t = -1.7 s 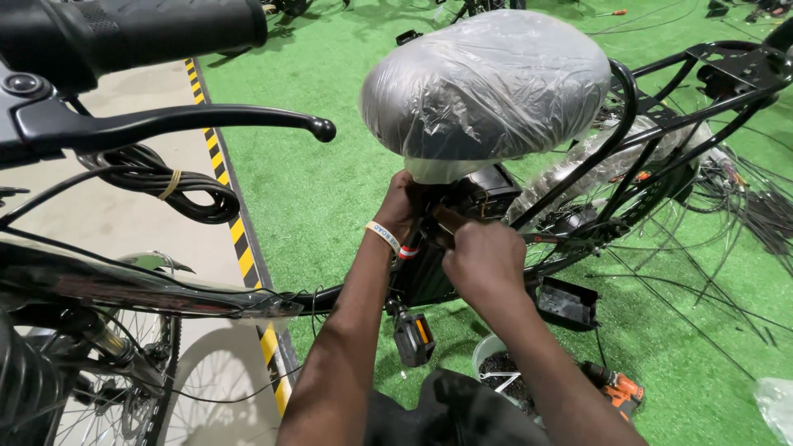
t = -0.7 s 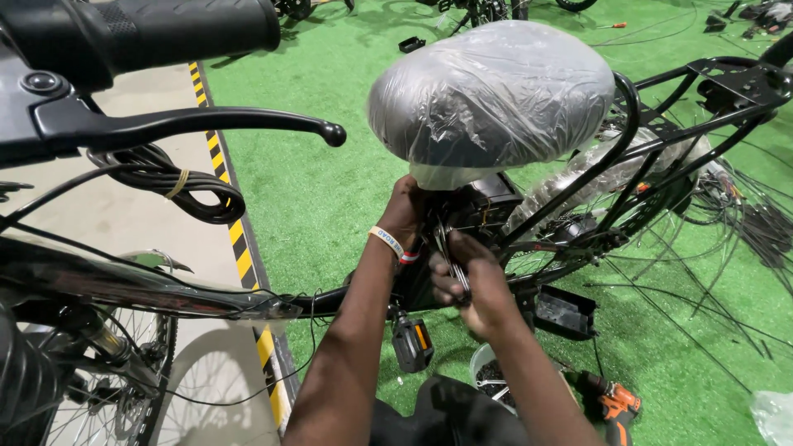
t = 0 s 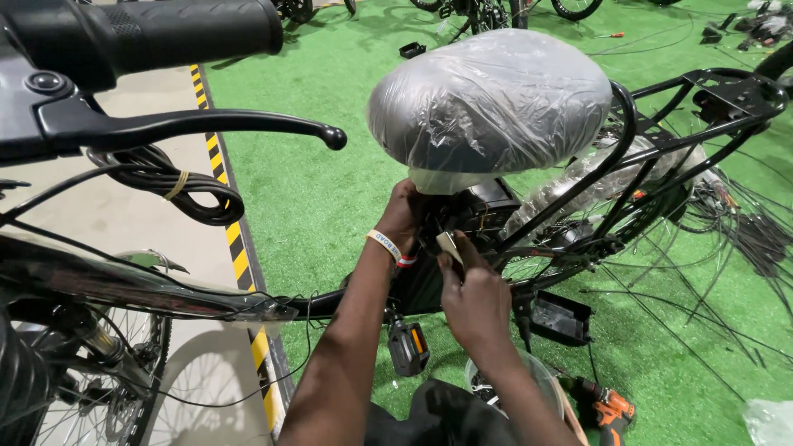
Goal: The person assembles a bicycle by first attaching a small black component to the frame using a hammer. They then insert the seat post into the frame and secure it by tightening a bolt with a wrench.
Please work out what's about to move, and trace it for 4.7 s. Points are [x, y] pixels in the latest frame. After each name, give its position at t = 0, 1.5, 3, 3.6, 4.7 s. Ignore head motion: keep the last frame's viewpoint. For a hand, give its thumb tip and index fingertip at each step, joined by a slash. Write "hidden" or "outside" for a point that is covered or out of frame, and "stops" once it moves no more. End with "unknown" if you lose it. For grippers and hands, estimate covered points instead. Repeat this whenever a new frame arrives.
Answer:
right hand: [441, 262]/[455, 241] [449, 242]/[446, 221] [443, 252]/[452, 246] [457, 226]/[441, 227] [440, 241]/[442, 228]

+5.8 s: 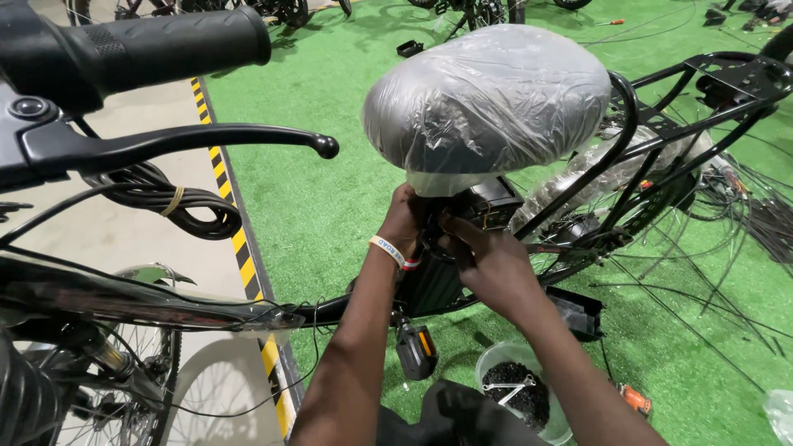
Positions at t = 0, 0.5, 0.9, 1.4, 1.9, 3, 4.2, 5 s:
folding hex key multi-tool: [455, 245] [447, 252] [443, 255] [465, 261] [463, 253] [448, 261] [465, 251] [472, 241]
left hand: [437, 186]/[443, 179] [435, 190]/[441, 181] [435, 196]/[440, 189] [445, 192]/[452, 184] [444, 192]/[449, 183] [418, 208]/[423, 201] [442, 190]/[448, 181] [444, 193]/[448, 186]
right hand: [457, 258]/[443, 229] [453, 233]/[434, 224] [468, 244]/[447, 248] [476, 240]/[456, 233] [450, 254]/[449, 226] [474, 241]/[459, 260] [463, 258]/[457, 229] [463, 251]/[462, 233]

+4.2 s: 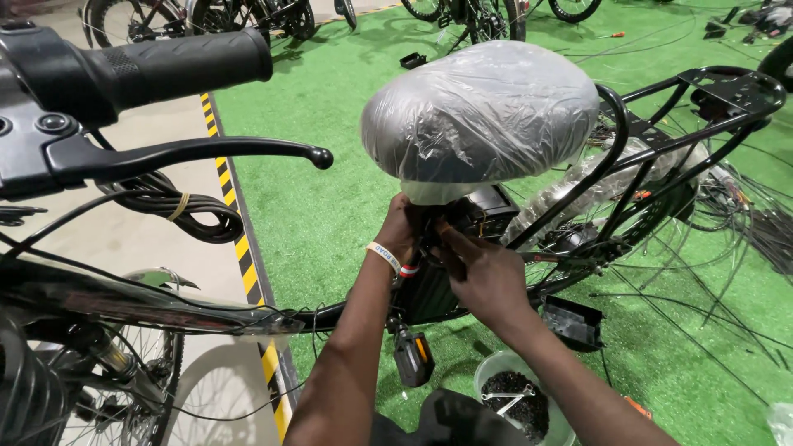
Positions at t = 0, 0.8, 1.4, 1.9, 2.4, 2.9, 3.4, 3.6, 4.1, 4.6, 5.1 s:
folding hex key multi-tool: [451, 258] [457, 248] [447, 248] [443, 260] [448, 285] [449, 276] [446, 264] [445, 264] [444, 262] [445, 262] [445, 270]
right hand: [449, 264]/[443, 236] [448, 257]/[448, 240] [452, 266]/[469, 265] [441, 240]/[435, 247] [461, 267]/[443, 270] [435, 267]/[443, 247] [430, 262]/[435, 243] [431, 261]/[436, 243] [431, 272]/[436, 261] [444, 253]/[438, 239] [465, 256]/[438, 249]

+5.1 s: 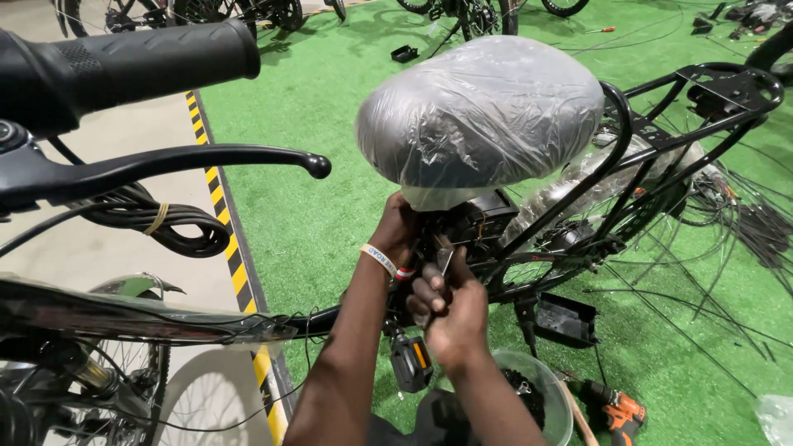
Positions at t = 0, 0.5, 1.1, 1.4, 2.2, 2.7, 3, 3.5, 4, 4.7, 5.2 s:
folding hex key multi-tool: [444, 263] [439, 261] [449, 250] [437, 260] [455, 255] [444, 243] [448, 241] [440, 255] [447, 259] [451, 250] [486, 296]
right hand: [464, 248]/[437, 241] [424, 262]/[433, 242] [457, 274]/[456, 247] [448, 240]/[433, 226] [439, 243]/[435, 227] [458, 270]/[461, 258] [436, 257]/[438, 240] [464, 243]/[437, 226] [436, 272]/[435, 240] [447, 239]/[443, 228] [506, 258]/[483, 255]

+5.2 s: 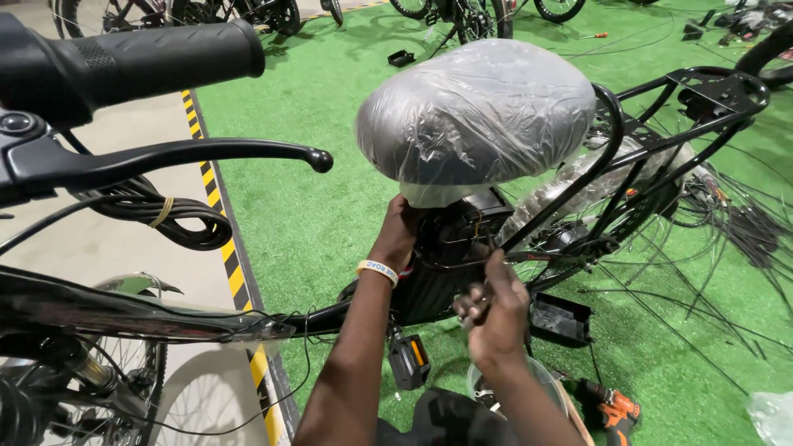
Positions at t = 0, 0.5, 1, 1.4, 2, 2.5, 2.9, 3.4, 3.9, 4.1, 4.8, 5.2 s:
folding hex key multi-tool: [481, 297] [583, 256] [546, 104] [489, 59] outside outside outside outside outside outside outside outside
plastic-wrapped bicycle saddle with post: [475, 114] [475, 114] [449, 115] [432, 111] [509, 37] [549, 8] outside outside outside outside outside outside
left hand: [428, 202]/[438, 194] [432, 218]/[427, 197] [425, 201]/[428, 189] [419, 204]/[415, 186] [443, 76]/[419, 83] outside/[553, 76] outside/[614, 56] outside outside outside outside outside
right hand: [501, 259]/[478, 256] [568, 233]/[566, 232] [512, 101]/[521, 88] [460, 70]/[493, 65] outside outside outside outside outside outside outside outside

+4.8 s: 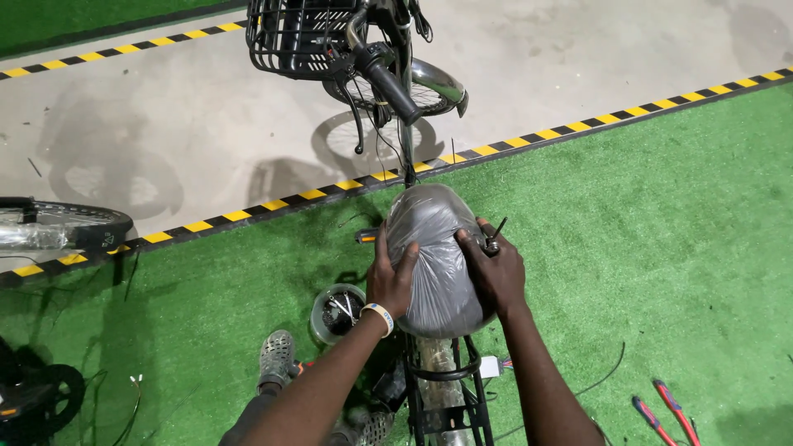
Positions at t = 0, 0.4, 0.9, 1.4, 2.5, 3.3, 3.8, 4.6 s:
folding hex key multi-tool: [491, 245] [494, 254] [504, 258] [388, 279] [408, 214] [414, 212] [417, 213] [429, 215]
plastic-wrapped bicycle saddle with post: [439, 261] [441, 268] [452, 271] [433, 236] [485, 243] stops
left hand: [414, 242]/[387, 222] [425, 246]/[393, 225] [428, 250]/[397, 229] [396, 237]/[393, 220] [439, 222]/[453, 225] [443, 211]/[453, 215] stops
right hand: [457, 234]/[477, 226] [458, 241]/[478, 234] [482, 241]/[494, 235] [368, 266]/[408, 270] [413, 207]/[416, 211] [418, 207]/[417, 209] [412, 213]/[421, 215] [427, 213]/[432, 214]

